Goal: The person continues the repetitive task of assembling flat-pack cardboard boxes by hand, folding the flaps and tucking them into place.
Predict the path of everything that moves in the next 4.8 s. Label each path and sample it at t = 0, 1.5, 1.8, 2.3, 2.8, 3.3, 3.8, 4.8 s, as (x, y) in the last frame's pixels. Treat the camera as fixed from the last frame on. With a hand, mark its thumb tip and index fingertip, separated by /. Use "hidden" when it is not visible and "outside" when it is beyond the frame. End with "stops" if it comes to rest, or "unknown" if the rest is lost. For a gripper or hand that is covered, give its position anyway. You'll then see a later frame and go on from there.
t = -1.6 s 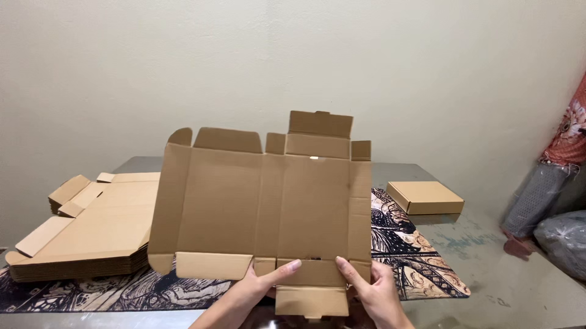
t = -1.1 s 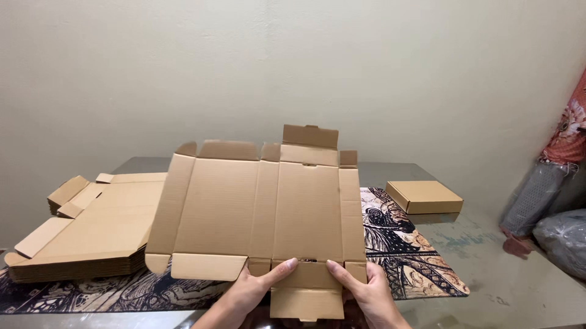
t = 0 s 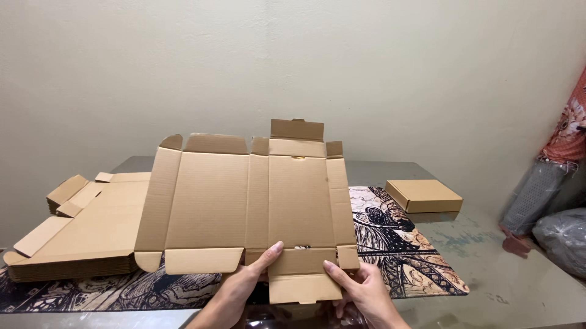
flat cardboard box blank: (256, 203) (255, 207) (274, 202) (306, 194) (307, 192) (310, 191) (314, 200) (316, 199)
left hand: (282, 245)/(283, 241) (291, 249)/(292, 245) (245, 231)/(264, 222) (269, 248)/(254, 238) (270, 249)/(263, 230) (269, 250)/(264, 238) (282, 261)/(276, 244) (284, 262)/(278, 245)
right hand: (326, 266)/(328, 279) (328, 267)/(324, 267) (336, 260)/(338, 265) (379, 239)/(377, 243) (371, 239)/(381, 244) (362, 245)/(367, 239) (378, 237)/(390, 247) (362, 243)/(363, 255)

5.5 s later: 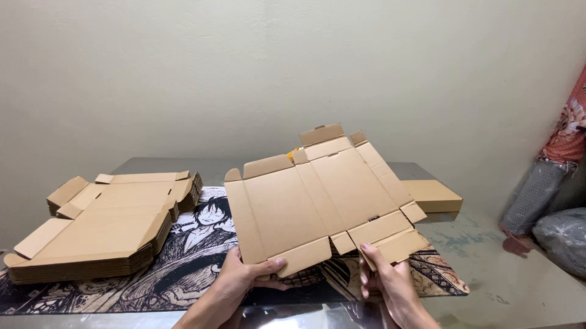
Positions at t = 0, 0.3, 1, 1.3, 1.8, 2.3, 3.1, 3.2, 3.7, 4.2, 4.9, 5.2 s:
left hand: (284, 262)/(279, 247) (286, 264)/(280, 247) (291, 265)/(292, 256) (291, 268)/(283, 249) stops
right hand: (362, 244)/(364, 258) (360, 247)/(360, 256) (371, 239)/(366, 256) (375, 238)/(368, 256) (379, 236)/(382, 258) (379, 238)/(384, 252) (390, 235)/(390, 246) (390, 234)/(390, 246) (394, 236)/(403, 257) (397, 236)/(401, 255) (388, 237)/(398, 253) (367, 240)/(364, 257)

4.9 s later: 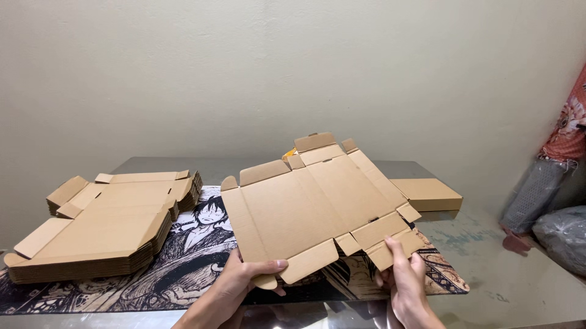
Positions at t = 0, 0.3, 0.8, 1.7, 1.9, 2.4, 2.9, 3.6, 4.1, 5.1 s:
flat cardboard box blank: (317, 202) (315, 200) (335, 210) (338, 201) (337, 204) (336, 211) (336, 205) (332, 205) (334, 210) (327, 205)
left hand: (286, 265)/(282, 250) (288, 267)/(283, 246) (302, 285)/(293, 254) (312, 279)/(297, 263) (312, 280)/(299, 264) (313, 281)/(304, 265) (312, 282)/(298, 262) (314, 286)/(301, 260) (315, 285)/(303, 254) (301, 270)/(294, 254)
right hand: (387, 236)/(397, 253) (366, 240)/(364, 257) (352, 246)/(356, 269) (363, 240)/(366, 260) (361, 244)/(360, 254) (365, 240)/(357, 255) (356, 246)/(361, 258) (345, 255)/(347, 267) (345, 255)/(347, 275) (346, 262)/(343, 267)

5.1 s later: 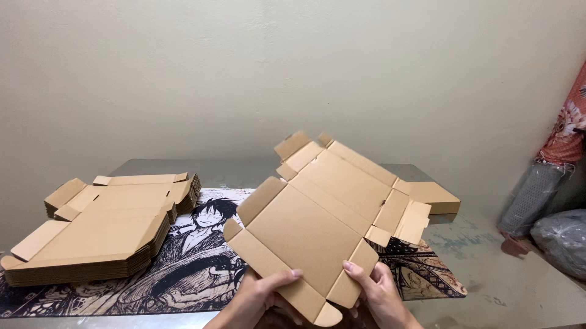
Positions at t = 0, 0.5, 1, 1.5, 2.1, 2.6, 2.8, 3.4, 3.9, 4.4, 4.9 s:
flat cardboard box blank: (326, 208) (317, 203) (311, 198) (310, 197) (310, 197) (309, 191) (308, 189) (302, 186) (299, 185) (299, 186) (296, 178)
left hand: (300, 274)/(293, 257) (301, 268)/(297, 269) (305, 275)/(298, 271) (304, 273)/(300, 267) (298, 262)/(295, 270) (291, 257)/(290, 259) (290, 258)/(290, 259) (290, 257)/(291, 256) (290, 256)/(291, 262) (287, 252)/(284, 252) (285, 249)/(289, 252)
right hand: (345, 265)/(342, 270) (336, 267)/(326, 260) (336, 262)/(331, 265) (335, 265)/(325, 264) (335, 265)/(330, 269) (336, 264)/(334, 271) (336, 264)/(335, 272) (335, 264)/(334, 269) (338, 261)/(335, 264) (340, 263)/(338, 268) (342, 261)/(343, 264)

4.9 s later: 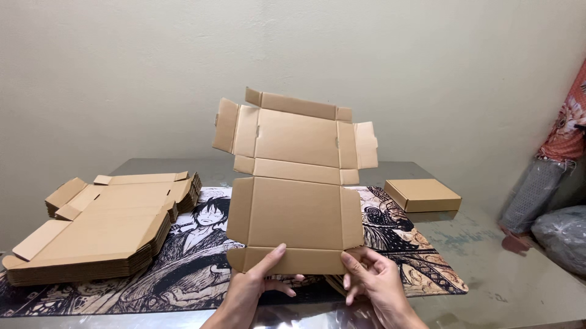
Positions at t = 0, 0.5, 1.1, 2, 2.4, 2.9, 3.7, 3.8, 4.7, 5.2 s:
flat cardboard box blank: (296, 175) (306, 182) (315, 182) (322, 174) (324, 173) (324, 174) (319, 177) (309, 181) (309, 182) (308, 190)
left hand: (285, 247)/(290, 250) (283, 247)/(271, 245) (274, 239)/(282, 249) (288, 256)/(286, 247) (289, 255)/(287, 248) (289, 256)/(291, 254) (286, 251)/(291, 254) (294, 256)/(293, 259) (288, 249)/(294, 256) (293, 258)/(296, 261)
right hand: (343, 259)/(344, 262) (349, 251)/(347, 253) (358, 246)/(359, 248) (366, 245)/(367, 253) (369, 244)/(369, 248) (369, 244)/(370, 247) (366, 244)/(367, 251) (360, 248)/(363, 257) (350, 253)/(358, 260) (353, 249)/(357, 249)

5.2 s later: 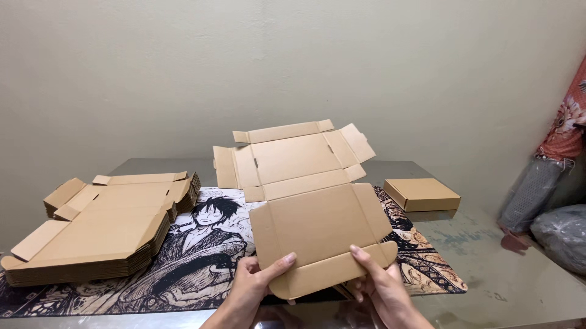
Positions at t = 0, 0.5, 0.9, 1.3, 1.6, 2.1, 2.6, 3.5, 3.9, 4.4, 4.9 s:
flat cardboard box blank: (308, 189) (309, 201) (306, 208) (305, 207) (296, 209) (288, 206) (286, 205) (278, 203) (265, 207) (267, 203) (282, 212)
left hand: (293, 258)/(296, 261) (282, 248)/(293, 260) (294, 261)/(298, 268) (291, 259)/(295, 268) (296, 263)/(299, 268) (302, 271)/(305, 275) (301, 268)/(299, 274) (294, 256)/(294, 261) (300, 261)/(300, 285) (306, 265)/(304, 276) (304, 310)/(299, 315)
right hand: (352, 248)/(357, 249) (354, 252)/(358, 259) (352, 253)/(356, 254) (349, 258)/(349, 260) (350, 254)/(354, 258) (344, 261)/(340, 252) (337, 265)/(330, 261) (330, 274)/(328, 278) (339, 257)/(337, 269) (345, 250)/(341, 264) (360, 243)/(361, 246)

